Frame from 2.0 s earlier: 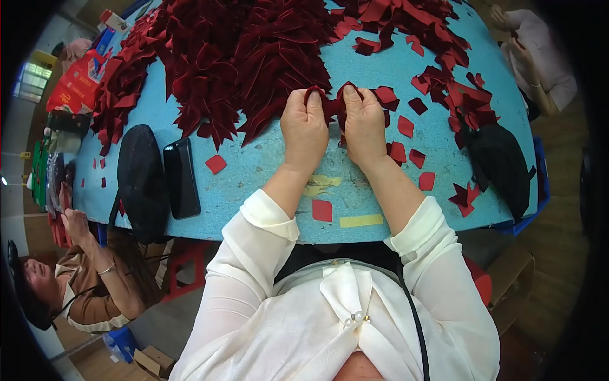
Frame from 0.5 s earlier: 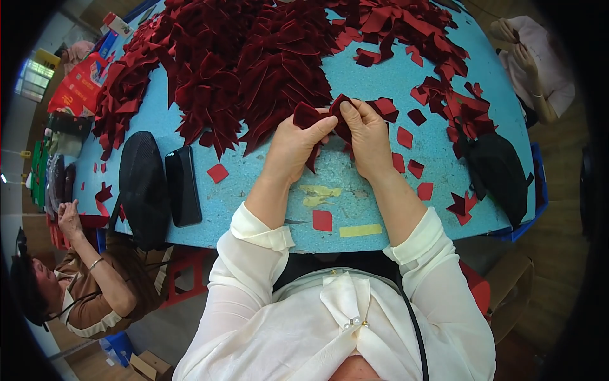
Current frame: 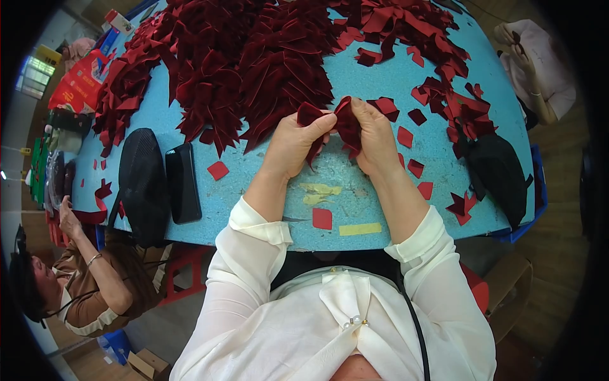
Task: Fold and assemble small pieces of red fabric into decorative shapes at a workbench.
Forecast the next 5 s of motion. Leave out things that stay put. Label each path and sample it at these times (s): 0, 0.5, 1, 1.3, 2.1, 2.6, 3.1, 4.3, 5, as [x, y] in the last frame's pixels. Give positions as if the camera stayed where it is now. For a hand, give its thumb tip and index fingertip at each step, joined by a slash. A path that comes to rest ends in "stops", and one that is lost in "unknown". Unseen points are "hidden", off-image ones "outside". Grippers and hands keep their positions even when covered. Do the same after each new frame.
dark red velvet ribbon bow: [332, 119] [335, 116] [334, 117] [336, 112] [340, 113] [335, 113] [339, 113] [323, 113] [343, 109]
left hand: [334, 116]/[333, 114] [334, 121]/[333, 111] [335, 123]/[331, 106] [334, 123]/[329, 106] [335, 130]/[337, 119] [329, 119]/[321, 109] [334, 123]/[330, 108] [321, 117]/[316, 104] [342, 120]/[337, 104]
right hand: [354, 101]/[343, 102] [348, 114]/[341, 98] [345, 117]/[340, 99] [355, 114]/[352, 93] [354, 109]/[357, 92] [348, 112]/[347, 90] [356, 110]/[349, 98] [339, 115]/[338, 107] [354, 118]/[353, 113]

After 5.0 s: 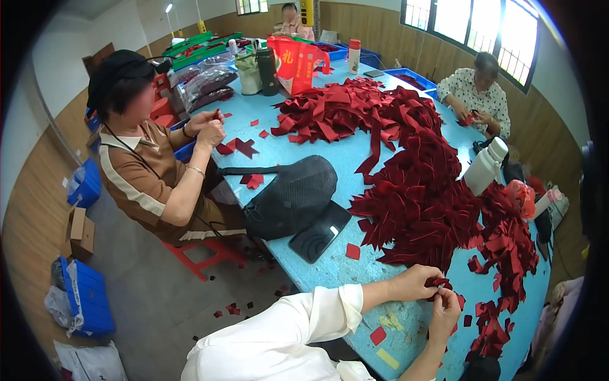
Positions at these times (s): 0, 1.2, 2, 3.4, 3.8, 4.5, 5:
dark red velvet ribbon bow: [440, 285] [433, 289] [428, 303] [455, 287] [449, 302] [448, 292] [446, 292]
left hand: [436, 291]/[441, 280] [433, 291]/[434, 289] [431, 305]/[437, 296] [455, 290]/[457, 282] [447, 301]/[452, 293] [446, 292]/[448, 285] [447, 286]/[449, 278]
right hand: [438, 294]/[440, 291] [435, 301]/[437, 299] [434, 304]/[432, 313] [466, 286]/[466, 283] [466, 295]/[467, 293] [466, 298]/[466, 286] [456, 294]/[453, 291]

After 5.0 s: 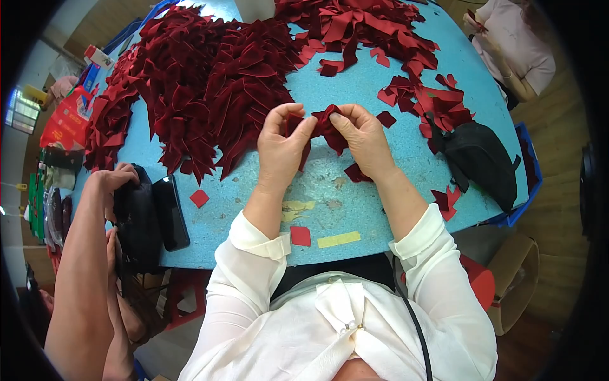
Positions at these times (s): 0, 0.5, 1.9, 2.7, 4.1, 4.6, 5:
dark red velvet ribbon bow: [321, 124] [322, 123] [318, 137] [322, 129] [316, 126] stops
left hand: [312, 119]/[305, 111] [315, 126]/[310, 122] [308, 130]/[313, 129] [319, 132]/[312, 129] [304, 124]/[301, 121] [306, 126]/[302, 122] [308, 126]/[305, 123]
right hand: [334, 114]/[329, 114] [327, 122]/[325, 121] [327, 125]/[323, 123] [331, 122]/[329, 117] [335, 120]/[334, 121] [321, 136]/[322, 135] [323, 136]/[320, 132]

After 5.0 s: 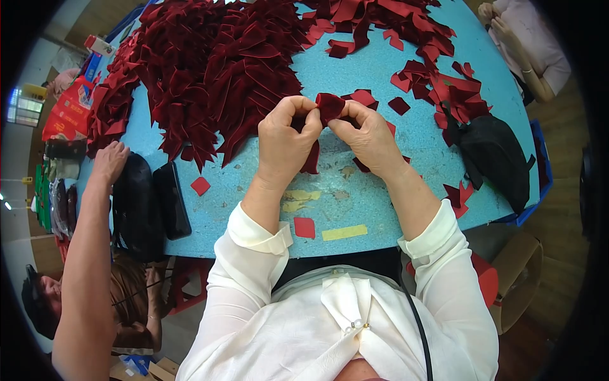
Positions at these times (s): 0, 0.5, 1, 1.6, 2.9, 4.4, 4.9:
dark red velvet ribbon bow: [324, 111] [324, 112] [328, 114] [324, 117] [328, 103] [336, 109] [331, 106]
left hand: [315, 111]/[311, 107] [314, 112]/[310, 108] [318, 116]/[314, 112] [314, 114]/[312, 111] [319, 106]/[319, 99] [335, 119]/[332, 109] [324, 119]/[324, 107]
right hand: [331, 122]/[327, 118] [330, 122]/[330, 121] [336, 124]/[333, 119] [334, 124]/[331, 118] [339, 112]/[346, 105] [349, 114]/[352, 114] [343, 108]/[345, 106]

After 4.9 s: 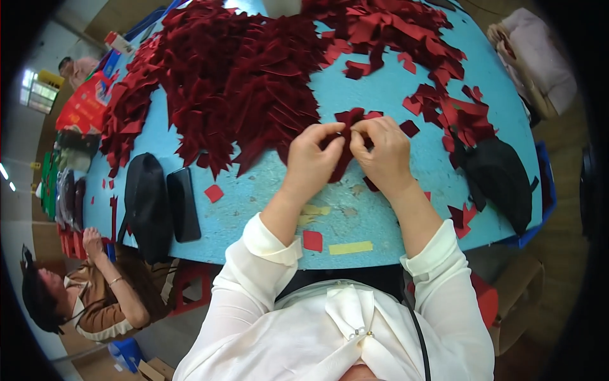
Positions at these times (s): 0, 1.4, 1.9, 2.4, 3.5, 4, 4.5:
left hand: [341, 141]/[341, 129] [338, 142]/[338, 135] [337, 141]/[337, 137] [333, 143]/[333, 140] [336, 139]/[334, 136] [331, 141]/[329, 143] [342, 132]/[331, 122]
right hand: [359, 131]/[361, 129] [360, 148]/[360, 132] [359, 148]/[359, 134] [355, 149]/[351, 135] [357, 144]/[355, 132] [354, 149]/[347, 136] [358, 135]/[356, 129]

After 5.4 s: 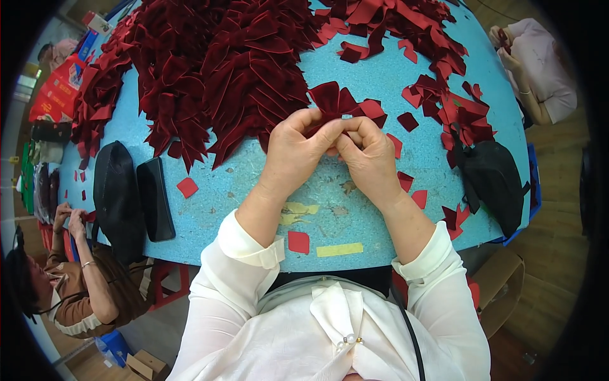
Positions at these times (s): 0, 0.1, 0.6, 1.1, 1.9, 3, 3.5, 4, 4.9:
dark red velvet ribbon bow: [334, 110] [334, 110] [344, 115] [332, 108] [348, 115] [342, 121] stops
left hand: [331, 117]/[330, 124] [332, 121]/[330, 119] [338, 129]/[334, 111] [308, 104]/[312, 95] [318, 132]/[321, 126] [325, 132]/[327, 126] [323, 115]/[318, 114] [322, 108]/[321, 107] [314, 97]/[325, 102]
right hand: [334, 135]/[337, 129] [337, 134]/[338, 124] [354, 123]/[342, 119] [383, 105]/[379, 88] [385, 114]/[396, 107] [365, 127]/[362, 124] [371, 111]/[369, 104] [358, 116]/[357, 111] [358, 105]/[343, 100]

